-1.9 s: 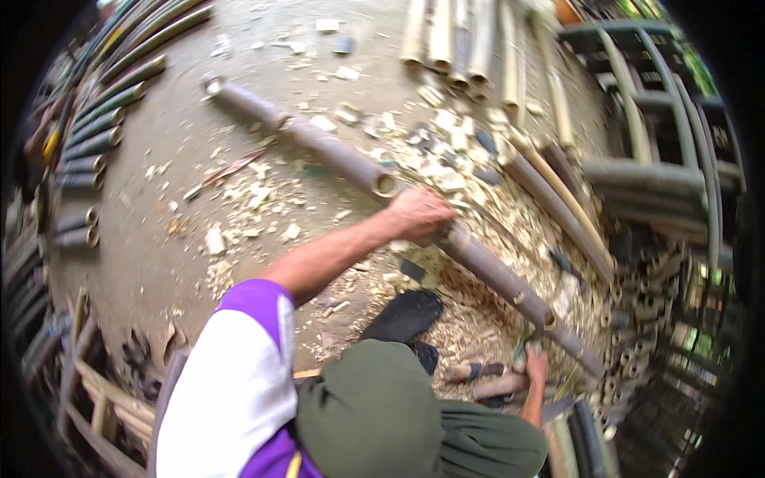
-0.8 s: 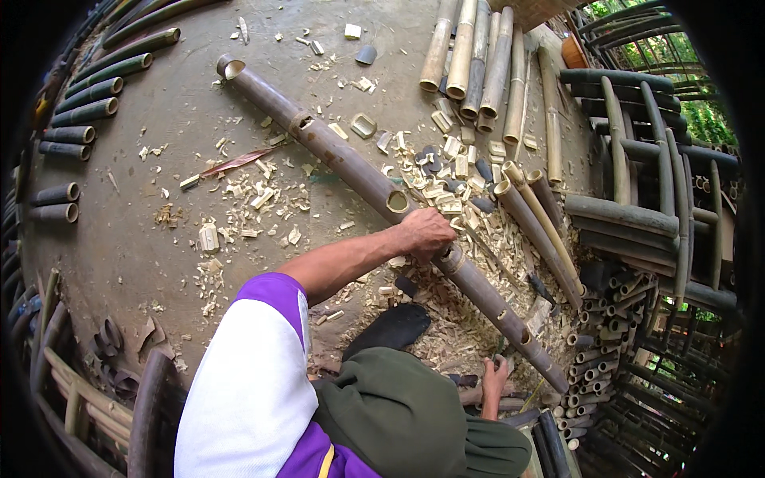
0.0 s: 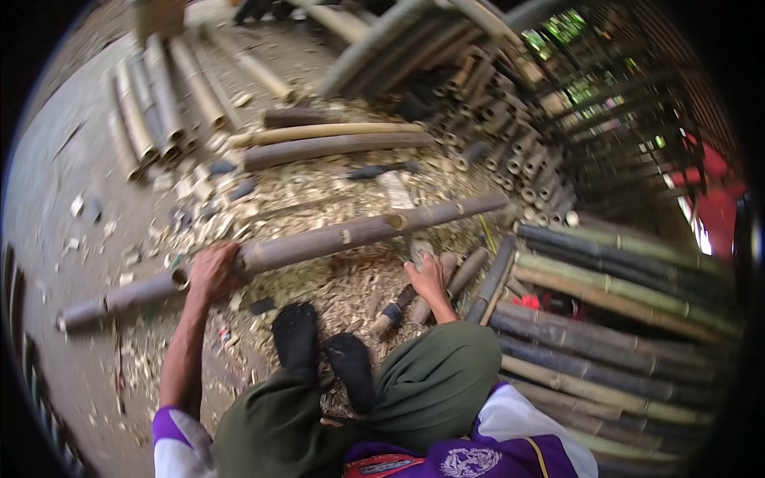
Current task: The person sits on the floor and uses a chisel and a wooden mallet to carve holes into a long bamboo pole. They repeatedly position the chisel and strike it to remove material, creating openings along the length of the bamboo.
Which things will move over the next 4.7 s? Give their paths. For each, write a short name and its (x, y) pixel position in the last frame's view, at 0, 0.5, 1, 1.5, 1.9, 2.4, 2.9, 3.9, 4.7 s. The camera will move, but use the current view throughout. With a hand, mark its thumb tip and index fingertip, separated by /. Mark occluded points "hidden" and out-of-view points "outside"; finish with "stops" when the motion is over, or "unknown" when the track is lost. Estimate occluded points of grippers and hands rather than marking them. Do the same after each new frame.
long bamboo pole with holes: (281, 252) (291, 254) (293, 251) (284, 239) (277, 248) (278, 244) (208, 243) (212, 239) (241, 242)
pale wooden support block: (402, 203) (400, 211) (444, 200) (455, 202) (456, 211) (453, 205) stops
left hand: (242, 277)/(235, 257) (218, 288)/(219, 258) (196, 289)/(198, 255) (175, 268)/(172, 233) (171, 273)/(168, 239) (197, 271)/(195, 244) (206, 261)/(202, 239) (209, 262)/(205, 239) (198, 269)/(195, 232)
right hand: (405, 266)/(423, 255) (411, 266)/(431, 259) (438, 247)/(452, 252) (447, 247)/(462, 253) (450, 258)/(468, 258) (420, 247)/(429, 217) (431, 241)/(429, 215) (429, 234)/(430, 217) (411, 287)/(428, 267)

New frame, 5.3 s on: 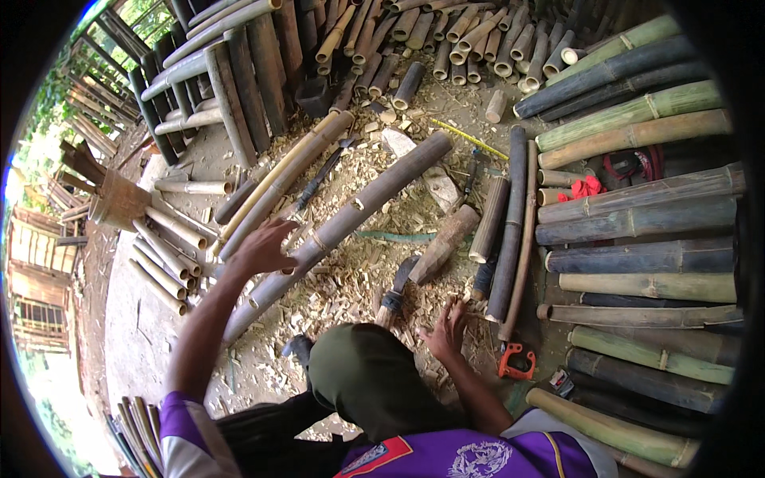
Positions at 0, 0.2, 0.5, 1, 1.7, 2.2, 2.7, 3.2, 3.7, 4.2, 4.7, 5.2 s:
long bamboo pole with holes: (323, 243) (300, 243) (346, 219) (372, 203) (388, 192) (383, 172) stops
wooden club mallet: (443, 244) (443, 244) (443, 244) (443, 244) (443, 244) (443, 244) (443, 244) (443, 244) (443, 244) (452, 239) (458, 254) (459, 258)
dark-handled chisel knife: (319, 178) (319, 178) (319, 178) (319, 178) (319, 178) (319, 178) (319, 178) (319, 178) (319, 178) (326, 181) (331, 86) (317, 91)
pale wooden support block: (430, 176) (430, 176) (430, 176) (430, 176) (430, 176) (430, 176) (414, 169) (414, 170) (404, 157) stops
left hand: (298, 263)/(297, 222) (365, 222)/(351, 188) (382, 218)/(367, 197) (375, 224)/(361, 201) (385, 224)/(372, 204) (396, 197)/(396, 172) (392, 171)/(412, 153) (394, 172)/(413, 158) (366, 163)/(363, 148) (315, 194)/(314, 192) (328, 101)/(337, 105) (319, 97)/(324, 99)
right hand: (427, 326)/(453, 299) (439, 318)/(456, 299) (436, 325)/(453, 304) (429, 334)/(449, 314) (424, 385)/(448, 391) (325, 397)/(332, 412) (315, 380)/(322, 393) (310, 370)/(317, 383) (352, 326)/(362, 338) (438, 254)/(451, 255) (434, 273)/(457, 276) (430, 277)/(458, 285)

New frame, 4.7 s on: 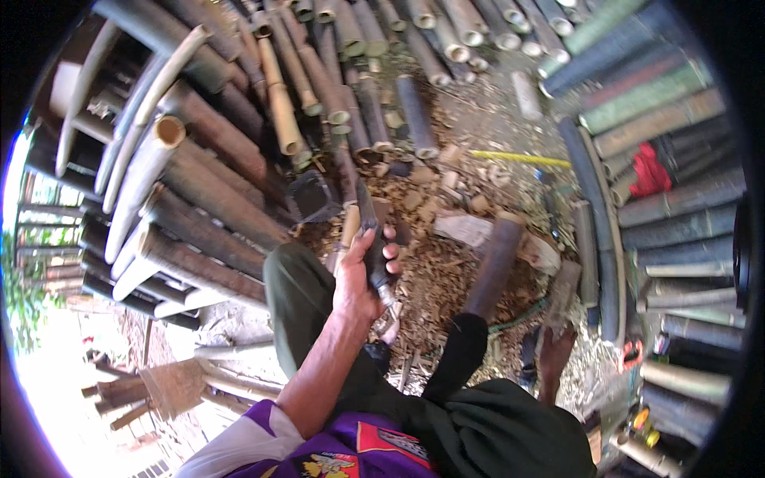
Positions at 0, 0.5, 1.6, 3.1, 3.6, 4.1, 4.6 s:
wooden club mallet: (562, 299) (559, 295) (552, 334) (530, 215) (528, 209) (516, 210) (592, 247)
dark-handled chisel knife: (371, 229) (315, 197) (493, 212) (489, 215) (489, 219) (484, 221) (506, 205)
left hand: (366, 235)/(379, 232) (317, 194)/(323, 193) (473, 211)/(437, 200) (477, 220)/(448, 199) (476, 225)/(446, 210) (468, 227)/(442, 217) (474, 203)/(471, 189)
right hand: (548, 327)/(566, 316) (542, 327)/(565, 318) (534, 359)/(549, 343) (559, 244)/(570, 221) (568, 238)/(577, 204) (542, 254)/(555, 221) (578, 290)/(581, 275)

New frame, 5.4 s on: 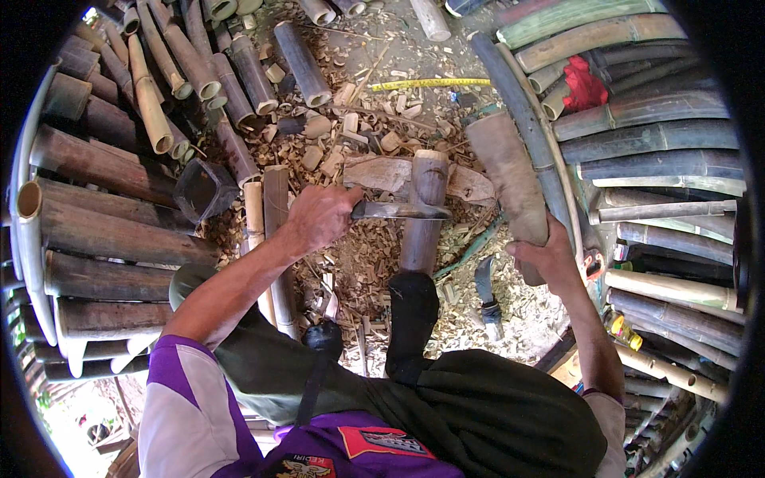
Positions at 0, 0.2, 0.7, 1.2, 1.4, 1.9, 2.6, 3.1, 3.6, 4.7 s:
wooden club mallet: (512, 191) (435, 273) (428, 244) (444, 226) (437, 335) (409, 267) (430, 314) (409, 294) (527, 177) (452, 144)
dark-handled chisel knife: (388, 210) (389, 209) (388, 204) (387, 201) (389, 200) (387, 198) (388, 195) (386, 189) (405, 154) (402, 160)
left hand: (349, 214)/(346, 205) (348, 206)/(344, 205) (345, 206)/(342, 204) (347, 197)/(346, 194) (346, 200)/(345, 195) (344, 201)/(344, 194) (344, 196)/(345, 190) (364, 204)/(357, 188) (386, 161)/(360, 152) (390, 171)/(350, 156)
right hand: (511, 245)/(521, 216) (496, 247)/(497, 231) (480, 239)/(478, 230) (486, 225)/(483, 220) (470, 249)/(464, 244) (471, 244)/(465, 233) (470, 235)/(462, 227) (461, 321)/(462, 280) (524, 250)/(531, 209) (488, 185)/(499, 151)

